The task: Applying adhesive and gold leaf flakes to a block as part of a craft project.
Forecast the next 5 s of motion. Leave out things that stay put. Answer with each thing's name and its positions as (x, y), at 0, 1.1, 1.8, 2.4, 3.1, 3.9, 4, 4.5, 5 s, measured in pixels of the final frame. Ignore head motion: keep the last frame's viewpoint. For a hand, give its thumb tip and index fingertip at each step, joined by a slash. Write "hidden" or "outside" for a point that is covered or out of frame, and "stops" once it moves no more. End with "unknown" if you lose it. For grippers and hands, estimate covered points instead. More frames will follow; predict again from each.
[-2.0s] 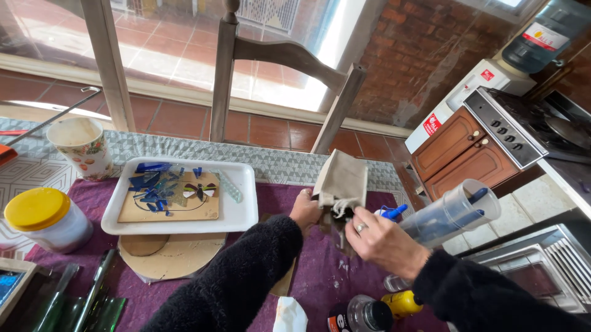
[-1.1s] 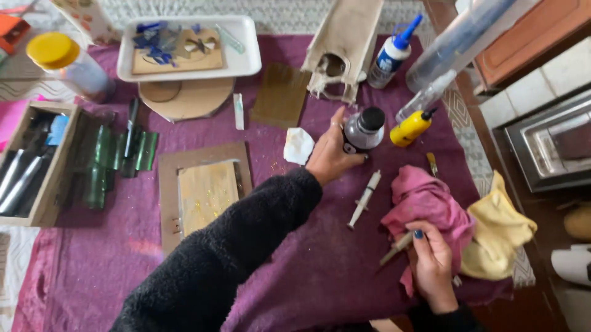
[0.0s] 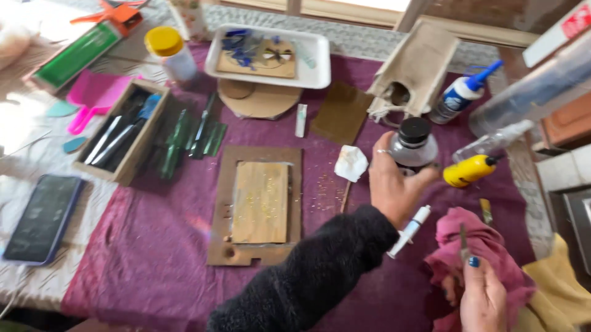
clear bottle with black label and cap: (411, 152) (369, 255) (375, 257) (375, 256) (375, 255) (378, 256) (379, 256) (380, 258) (373, 251)
small metal knife: (464, 245) hidden (395, 231) (393, 232) (396, 234) (395, 230) (395, 230) (418, 225) (400, 233)
left hand: (431, 175)/(393, 137) (386, 298)/(384, 259) (385, 286)/(392, 267) (385, 282)/(392, 263) (383, 281)/(385, 261) (387, 285)/(393, 267) (387, 286)/(393, 267) (384, 292)/(393, 269) (371, 278)/(366, 242)
right hand: (462, 269)/(448, 265) (423, 256)/(422, 237) (405, 246)/(404, 232) (403, 246)/(402, 235) (407, 235)/(408, 229) (407, 244)/(405, 231) (406, 244)/(405, 231) (433, 237)/(430, 223) (412, 246)/(409, 233)

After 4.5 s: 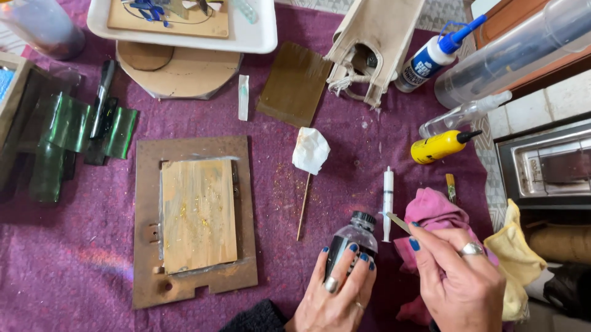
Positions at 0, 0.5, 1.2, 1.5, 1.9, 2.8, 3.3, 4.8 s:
clear bottle with black label and cap: (352, 249) (347, 244) (346, 239) (345, 237) (345, 242) (340, 234) stops
small metal knife: (400, 223) (376, 229) (369, 223) (365, 219) (366, 222) (369, 225) (364, 220) (363, 218)
left hand: (360, 296)/(369, 270) (346, 284)/(339, 246) (357, 271)/(362, 250) (354, 271)/(359, 247) (357, 274)/(360, 249) (345, 258)/(349, 239) (346, 261)/(348, 238) (349, 261)/(351, 240)
right hand: (417, 237)/(414, 223) (389, 243)/(387, 229) (383, 247)/(377, 231) (382, 244)/(374, 225) (382, 245)/(375, 227) (383, 244)/(379, 231) (380, 242)/(371, 226) (382, 239)/(372, 223)

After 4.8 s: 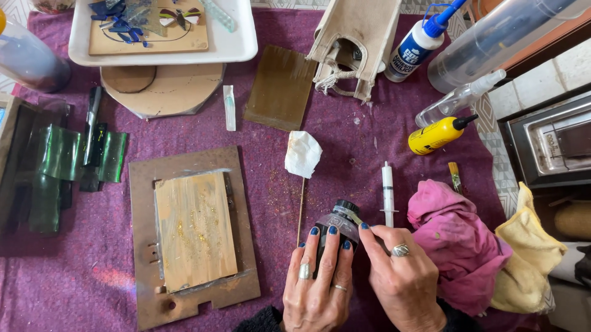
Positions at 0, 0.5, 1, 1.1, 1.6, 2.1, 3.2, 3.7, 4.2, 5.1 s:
right hand: (378, 239)/(365, 224) (371, 239)/(369, 222) (377, 234)/(369, 218) (379, 233)/(370, 216) (389, 234)/(375, 219) (382, 239)/(369, 224) (391, 246)/(379, 227) (382, 245)/(373, 227) (376, 237)/(373, 224) (379, 230)/(375, 219)

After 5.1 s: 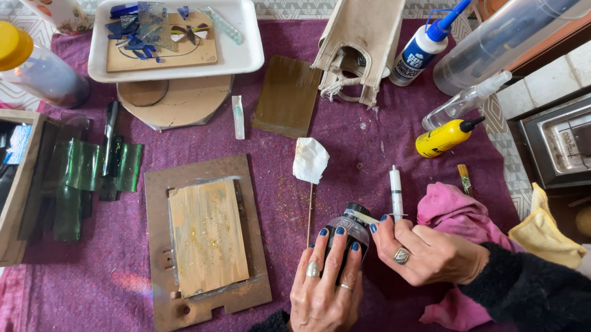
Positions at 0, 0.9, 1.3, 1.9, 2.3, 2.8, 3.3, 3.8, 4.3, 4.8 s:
clear bottle with black label and cap: (345, 240) (350, 245) (354, 253) (361, 264) (360, 260) (370, 269) (376, 272) (364, 274) (364, 275) (359, 272)
small metal knife: (366, 219) (368, 223) (379, 221) (382, 237) (379, 231) (387, 241) (391, 241) (387, 247) stops
left hand: (355, 272)/(353, 248) (361, 280)/(365, 255) (356, 284)/(339, 248) (367, 292)/(370, 285) (366, 301)/(372, 292) (376, 323)/(389, 310) outside/(397, 316) (363, 313)/(372, 290) (364, 310)/(378, 307) (360, 304)/(369, 295)
right hand: (384, 235)/(380, 224) (392, 251)/(381, 231) (405, 251)/(390, 233) (406, 261)/(397, 244) (409, 258)/(395, 241) (418, 261)/(403, 246) (418, 265)/(405, 250) (414, 269)/(403, 254) (408, 279)/(399, 261) (399, 264)/(398, 253)

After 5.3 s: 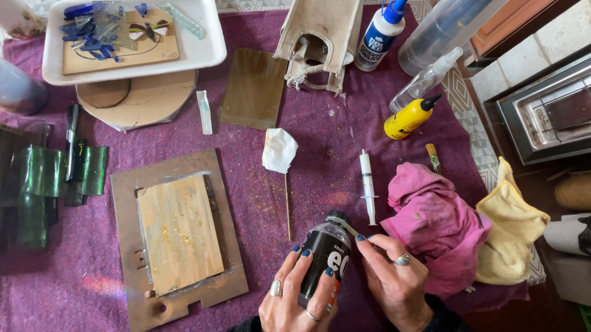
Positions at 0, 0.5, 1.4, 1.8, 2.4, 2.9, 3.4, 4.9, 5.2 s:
clear bottle with black label and cap: (326, 254) (328, 255) (325, 254) (326, 254) (338, 266) (338, 265) (341, 267) stops
small metal knife: (351, 230) (352, 232) (351, 229) (347, 225) (356, 239) (353, 237) (353, 236) (357, 239) (365, 238)
left hand: (334, 294)/(331, 274) (331, 283)/(337, 276) (328, 286)/(332, 271) (330, 282)/(335, 277) (349, 309)/(359, 311) (353, 307)/(351, 293) (358, 308)/(358, 303) (350, 310)/(359, 314) (352, 323)/(368, 318)
right hand: (366, 249)/(362, 238) (369, 246)/(360, 234) (369, 249)/(361, 238) (366, 240)/(356, 229) (373, 251)/(368, 240) (377, 258)/(365, 245) (378, 249)/(366, 238) (382, 261)/(372, 246) (387, 249)/(382, 238)

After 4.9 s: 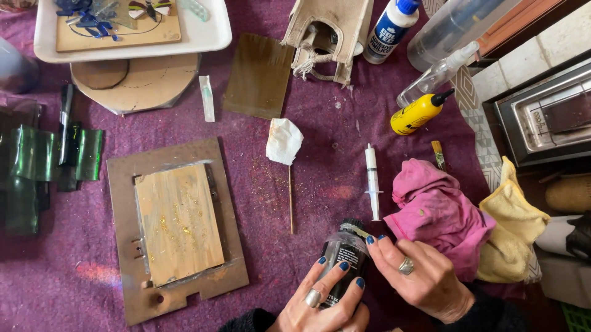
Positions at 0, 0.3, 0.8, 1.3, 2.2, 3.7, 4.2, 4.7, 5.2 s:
left hand: (351, 303)/(360, 306) (351, 315)/(368, 311) (352, 307)/(356, 301) (356, 297)/(361, 293) (359, 291)/(364, 290) (358, 290)/(360, 288) stops
right hand: (384, 254)/(375, 240) (390, 243)/(386, 232) (386, 249)/(377, 238) (391, 255)/(374, 238) (383, 253)/(372, 233) (385, 254)/(372, 235) (387, 242)/(376, 230) (389, 245)/(373, 229) (383, 253)/(372, 234)

